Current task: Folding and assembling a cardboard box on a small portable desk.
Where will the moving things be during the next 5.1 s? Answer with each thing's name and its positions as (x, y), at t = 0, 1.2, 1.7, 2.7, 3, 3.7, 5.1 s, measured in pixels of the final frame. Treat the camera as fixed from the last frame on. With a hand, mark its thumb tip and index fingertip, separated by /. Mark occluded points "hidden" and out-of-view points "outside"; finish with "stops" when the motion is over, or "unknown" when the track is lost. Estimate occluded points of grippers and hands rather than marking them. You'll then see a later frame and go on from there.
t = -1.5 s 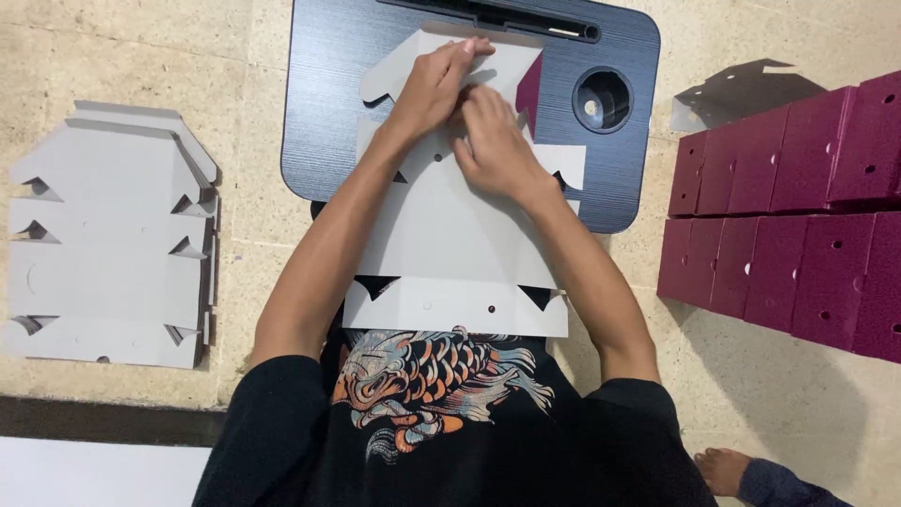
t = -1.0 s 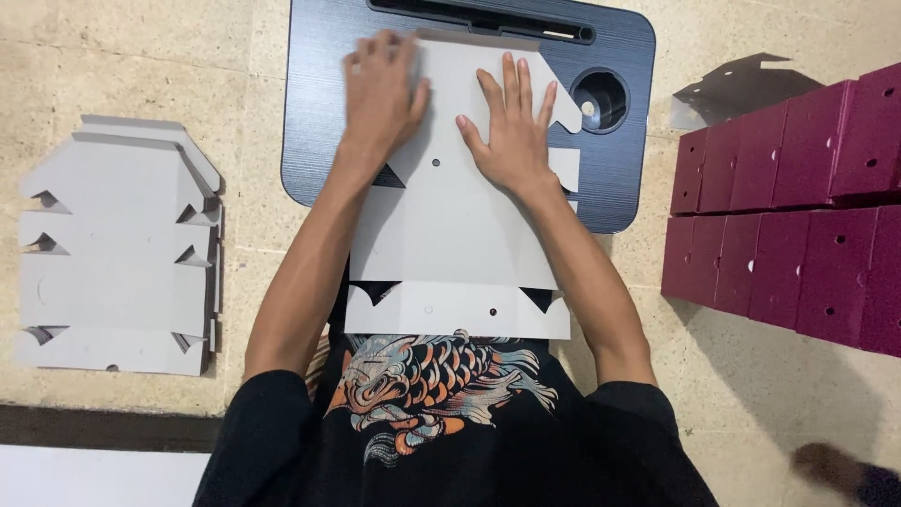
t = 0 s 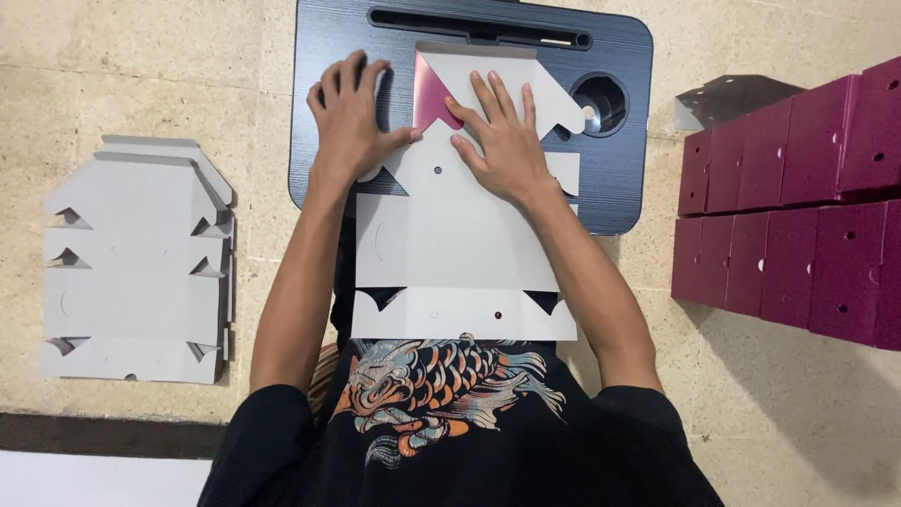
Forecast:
left hand: (423, 136)/(385, 65) (421, 132)/(391, 42) (424, 127)/(379, 12) (429, 116)/(374, 3) (428, 143)/(378, 15) (428, 47)/outside (381, 95)/(379, 92)
right hand: (452, 137)/(446, 100) (451, 141)/(458, 100) (449, 142)/(454, 104) (454, 138)/(461, 94) (454, 135)/(457, 106) (454, 139)/(454, 111) (528, 96)/(570, 61)

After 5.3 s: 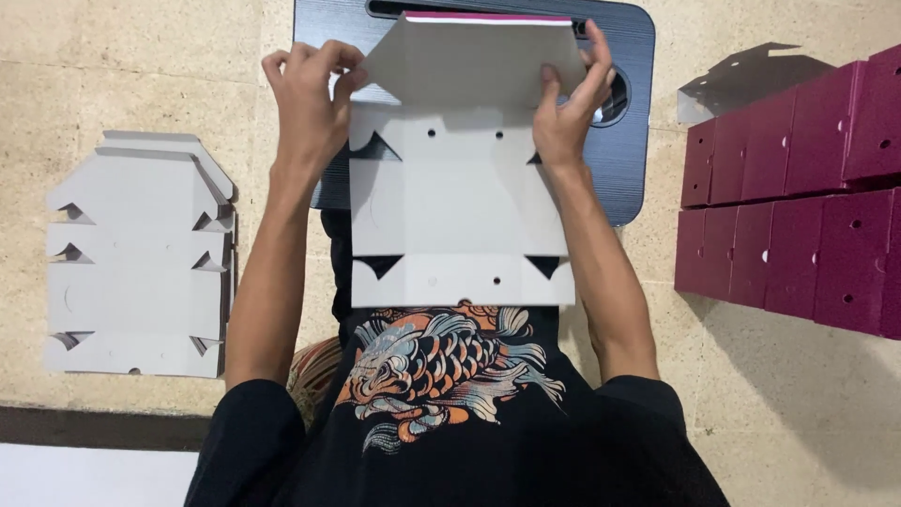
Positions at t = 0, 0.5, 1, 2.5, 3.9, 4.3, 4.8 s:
left hand: (354, 71)/(363, 68) (369, 92)/(391, 77) (368, 115)/(407, 102) (491, 184)/(515, 161) (496, 191)/(521, 159) (497, 190)/(519, 158) (499, 188)/(525, 155)
right hand: (549, 66)/(586, 30) (539, 126)/(511, 100) (496, 187)/(490, 161) (425, 78)/(444, 36) (448, 80)/(467, 39) (415, 78)/(431, 40) (511, 85)/(517, 31)

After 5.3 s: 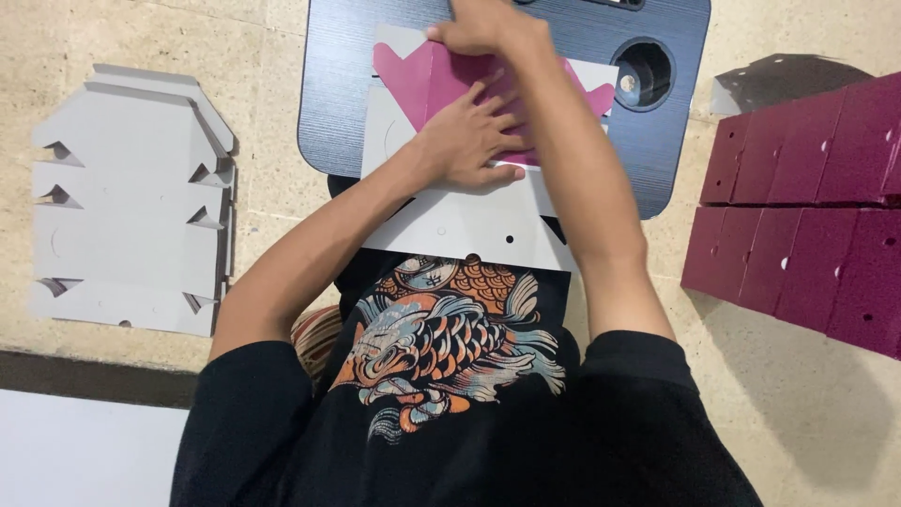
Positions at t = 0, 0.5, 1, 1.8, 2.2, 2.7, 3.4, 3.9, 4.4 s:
grey and magenta cardboard box blank: (484, 135) (484, 138) (483, 137) (484, 135) (487, 134) (480, 131) (483, 102) (486, 92) (491, 97)
left hand: (524, 174)/(542, 140) (529, 171)/(558, 137) (527, 173)/(559, 138) (531, 169)/(560, 133) (530, 168)/(557, 121) (529, 175)/(531, 79) unknown
right hand: (430, 30)/(454, 19) (497, 42)/(522, 15) (547, 56)/(565, 11) (513, 44)/(552, 28) (569, 125)/(586, 35) (544, 164)/(559, 81) (573, 112)/(621, 63) (587, 104)/(616, 67) (578, 120)/(610, 66)

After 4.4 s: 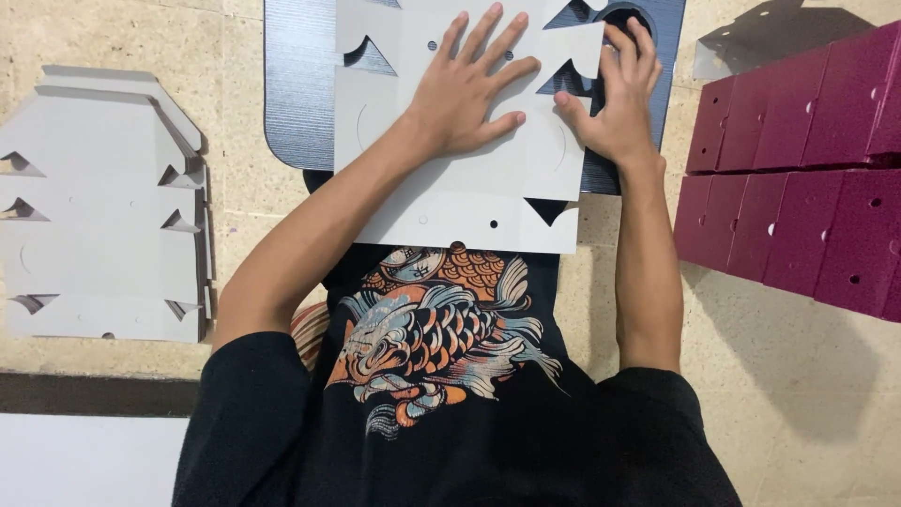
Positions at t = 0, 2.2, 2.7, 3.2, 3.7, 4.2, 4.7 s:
left hand: (530, 116)/(538, 61) (517, 69)/(526, 15) (520, 87)/(531, 23) (517, 77)/(531, 19) (515, 101)/(523, 12) (515, 86)/(520, 4) (514, 108)/(521, 9)
right hand: (556, 95)/(586, 35) (528, 53)/outside (526, 52)/outside (520, 52)/outside (531, 10)/outside (523, 82)/outside (526, 42)/outside

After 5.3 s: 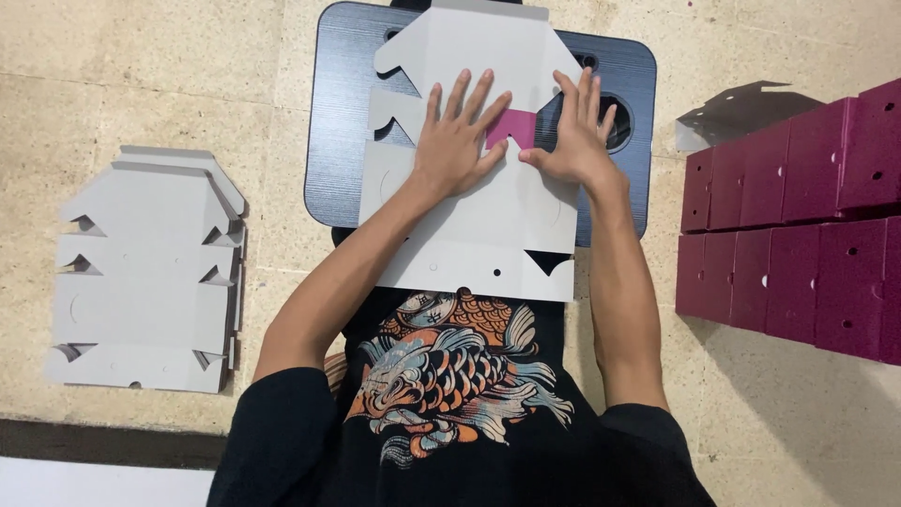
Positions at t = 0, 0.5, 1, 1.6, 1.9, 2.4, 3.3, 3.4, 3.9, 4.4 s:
left hand: (509, 141)/(512, 90) (510, 146)/(520, 100) (506, 148)/(519, 103) (509, 148)/(516, 99) (507, 152)/(525, 112) (509, 142)/(493, 79) (506, 144)/(508, 93) (506, 144)/(508, 93) (507, 144)/(509, 94) (509, 144)/(494, 101)
right hand: (513, 156)/(556, 76) (523, 113)/(566, 39) (522, 134)/(575, 57) (516, 150)/(566, 79) (528, 121)/(571, 70) (514, 147)/(563, 75) (522, 112)/(586, 62) (521, 122)/(584, 62) (524, 105)/(597, 55) (510, 128)/(594, 56)

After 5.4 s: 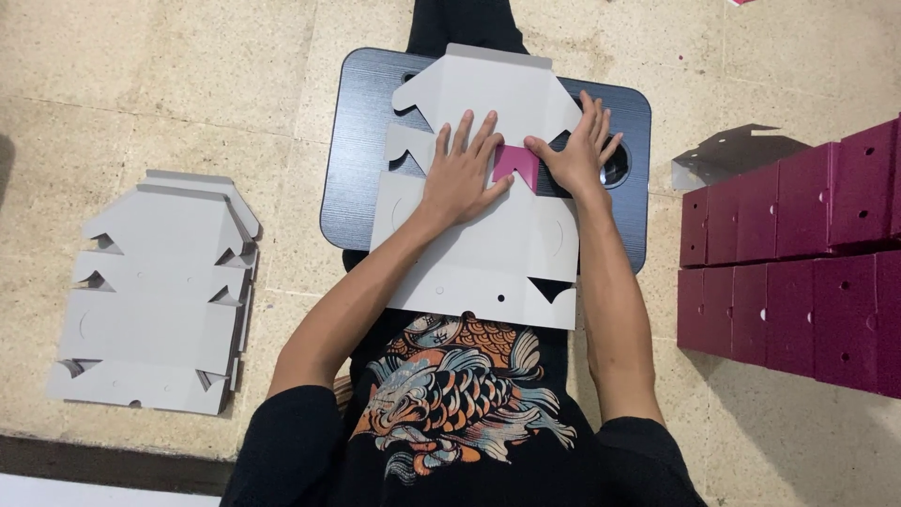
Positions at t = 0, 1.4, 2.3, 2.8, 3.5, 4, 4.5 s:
left hand: (513, 177)/(500, 136) (416, 172)/(391, 149) (438, 152)/(425, 122) (438, 178)/(444, 120) (441, 133)/(435, 82) (438, 174)/(456, 87) (444, 128)/(458, 78)
right hand: (524, 136)/(584, 93) (491, 205)/(506, 164) (479, 210)/(468, 176) (482, 206)/(473, 178) (479, 212)/(470, 174) (480, 207)/(471, 173) (481, 203)/(473, 169)

